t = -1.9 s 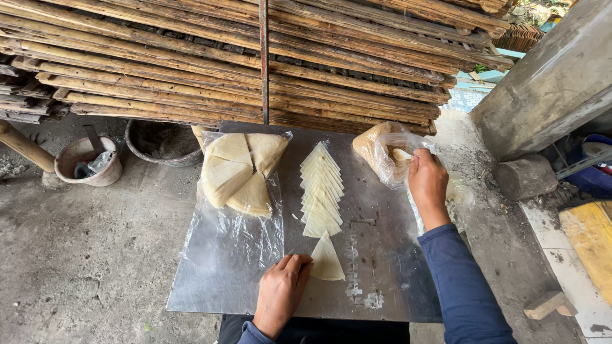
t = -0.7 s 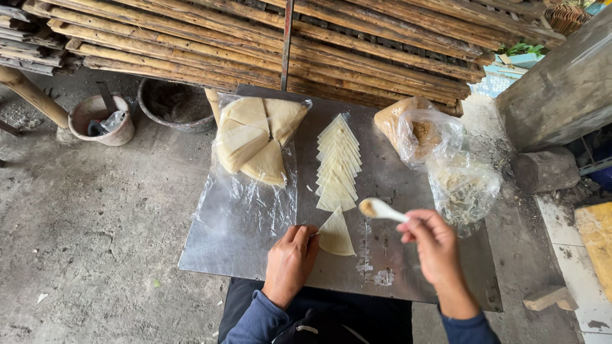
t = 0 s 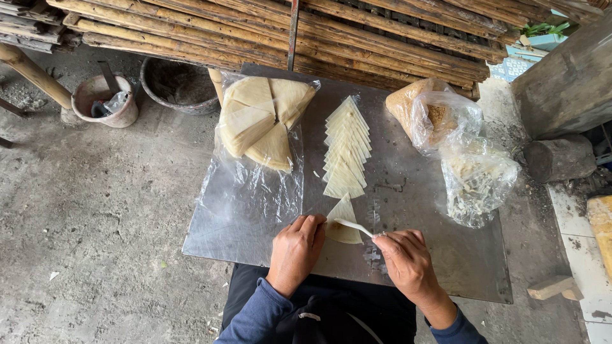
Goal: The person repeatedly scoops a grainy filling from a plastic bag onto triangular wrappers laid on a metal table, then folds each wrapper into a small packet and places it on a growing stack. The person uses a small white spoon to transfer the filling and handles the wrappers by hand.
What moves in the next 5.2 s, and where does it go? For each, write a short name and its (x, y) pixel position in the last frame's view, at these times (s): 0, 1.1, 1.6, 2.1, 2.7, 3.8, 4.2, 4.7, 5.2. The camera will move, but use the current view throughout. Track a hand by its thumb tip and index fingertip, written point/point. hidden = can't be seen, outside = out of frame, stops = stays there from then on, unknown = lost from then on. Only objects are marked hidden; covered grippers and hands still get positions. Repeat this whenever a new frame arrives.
small white spoon: (353, 226) (380, 209) (437, 133) stops
left hand: (322, 228)/(321, 221) (322, 225)/(322, 218) (321, 227)/(321, 219) (324, 227)/(324, 219) (333, 226)/(333, 214) (327, 238)/(336, 224) (330, 236)/(336, 225) (334, 243)/(343, 228) (335, 242)/(338, 232)
right hand: (380, 243)/(377, 235) (404, 232)/(407, 229) (442, 144)/(452, 119) (375, 246)/(374, 229) (363, 237)/(365, 219) (348, 238)/(356, 215) (350, 238)/(356, 216) (353, 238)/(360, 216) (402, 230)/(412, 211)

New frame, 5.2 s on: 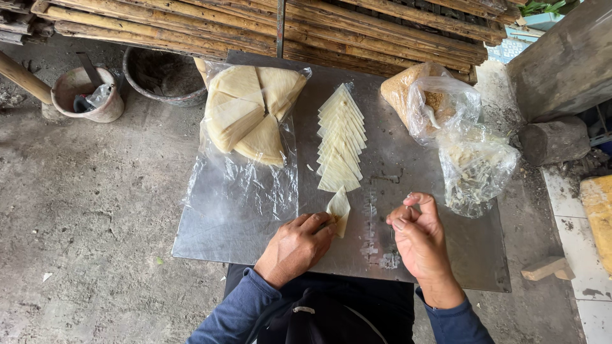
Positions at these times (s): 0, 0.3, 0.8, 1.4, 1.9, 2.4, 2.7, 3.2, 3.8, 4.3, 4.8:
left hand: (329, 238)/(332, 227) (329, 238)/(331, 227) (330, 238)/(332, 227) (329, 237)/(333, 225) (329, 237)/(334, 226) (329, 235)/(337, 220) (330, 236)/(333, 222) (321, 236)/(335, 223) (336, 231)/(334, 219) (336, 215)/(334, 208) (328, 221)/(333, 209)
right hand: (397, 222)/(408, 203) (418, 214)/(425, 200) (431, 216)/(442, 206) (475, 199)/(480, 193) (510, 176)/(511, 169) (356, 246)/(357, 227) (350, 244)/(349, 228) (344, 244)/(342, 229) (350, 226)/(346, 220) (349, 216)/(349, 210) (339, 229)/(341, 221)

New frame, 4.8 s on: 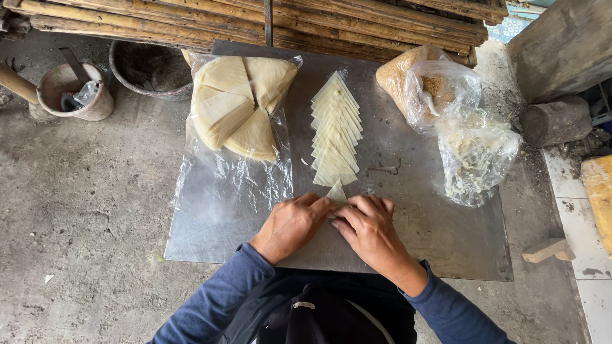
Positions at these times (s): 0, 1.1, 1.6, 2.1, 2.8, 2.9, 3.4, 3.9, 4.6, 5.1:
left hand: (325, 216)/(329, 203) (328, 208)/(327, 200) (331, 208)/(326, 198) (330, 200)/(326, 195) (332, 199)/(326, 192) (330, 201)/(326, 192) (329, 192)/(326, 186) (323, 199)/(330, 187) (322, 214)/(326, 194) (323, 215)/(329, 202)
right hand: (337, 224)/(339, 216) (339, 220)/(340, 206) (341, 213)/(339, 203) (339, 207)/(340, 203) (343, 205)/(341, 196) (343, 206)/(341, 196) (348, 198)/(345, 189) (345, 199)/(344, 190) (331, 224)/(343, 191) (349, 215)/(347, 196)

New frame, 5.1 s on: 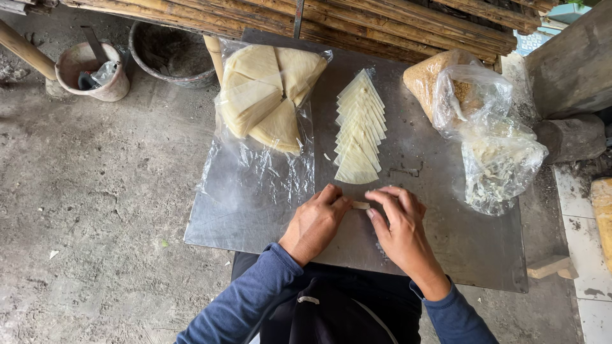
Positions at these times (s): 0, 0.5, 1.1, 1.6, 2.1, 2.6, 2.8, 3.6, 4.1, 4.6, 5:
triangular pastry wrapper: (360, 204) (354, 199) (356, 210) (376, 304) hidden hidden hidden hidden hidden hidden hidden
triangular pastry wrapper: (356, 170) (356, 170) (356, 170) (356, 170) (356, 170) (356, 170) (356, 170) (354, 155) (387, 132) (365, 177) (366, 187)
left hand: (342, 210)/(349, 199) (344, 205)/(347, 192) (352, 206)/(344, 206) (350, 200)/(347, 198) (357, 201)/(349, 198) (356, 200)/(351, 193) (346, 175)/(339, 166) (348, 168)/(338, 165) (344, 162)/(345, 163) (353, 185)/(343, 174) (351, 186)/(344, 176)
right hand: (369, 212)/(367, 193) (361, 211)/(361, 196) (358, 216)/(362, 202) (386, 307)/(386, 295) (361, 226)/(357, 218) (372, 311)/(369, 313) (411, 323)/(408, 319) (355, 178)/(359, 164) (391, 143)/(391, 138) (363, 205)/(365, 189) (465, 120)/(466, 104)

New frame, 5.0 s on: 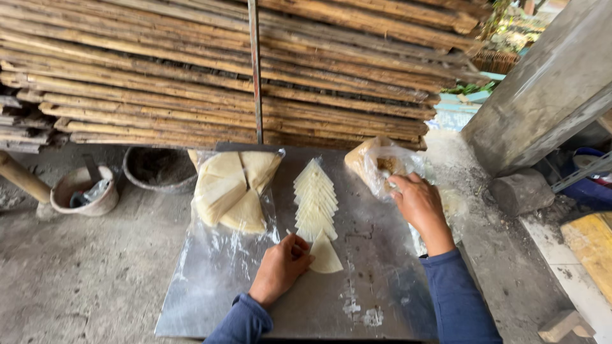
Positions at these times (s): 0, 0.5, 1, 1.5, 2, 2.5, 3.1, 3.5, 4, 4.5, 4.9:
small white spoon: (388, 178) (392, 167) (390, 176) (390, 177) (406, 173) (378, 212) (332, 255) (328, 256) (329, 254) (333, 252) (352, 238)
right hand: (394, 190)/(392, 178) (397, 174)/(396, 170) (401, 182)/(396, 175) (400, 180)/(399, 177) (422, 176)/(418, 174) (402, 218)/(398, 214) (356, 259)/(352, 252) (351, 262)/(349, 255) (352, 259)/(351, 254) (357, 253)/(353, 249) (379, 240)/(373, 234)

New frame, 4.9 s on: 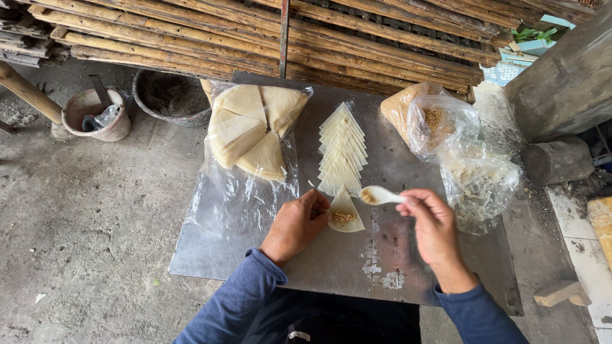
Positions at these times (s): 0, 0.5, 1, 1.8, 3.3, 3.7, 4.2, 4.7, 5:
small white spoon: (382, 196) (448, 132) (439, 135) stops
left hand: (328, 216)/(324, 206) (332, 218)/(329, 207) (334, 219)/(334, 208) (335, 221)/(333, 211) (338, 233)/(338, 222) (337, 238)/(338, 220) (336, 219)/(334, 210) (339, 208)/(337, 203) (335, 205)/(333, 199)
right hand: (411, 201)/(405, 194) (467, 148)/(463, 135) (377, 223)/(377, 208) (352, 229)/(351, 213) (351, 242)/(349, 226) (350, 228)/(348, 217) (353, 222)/(346, 213) (351, 210)/(348, 205) (352, 209)/(349, 205)

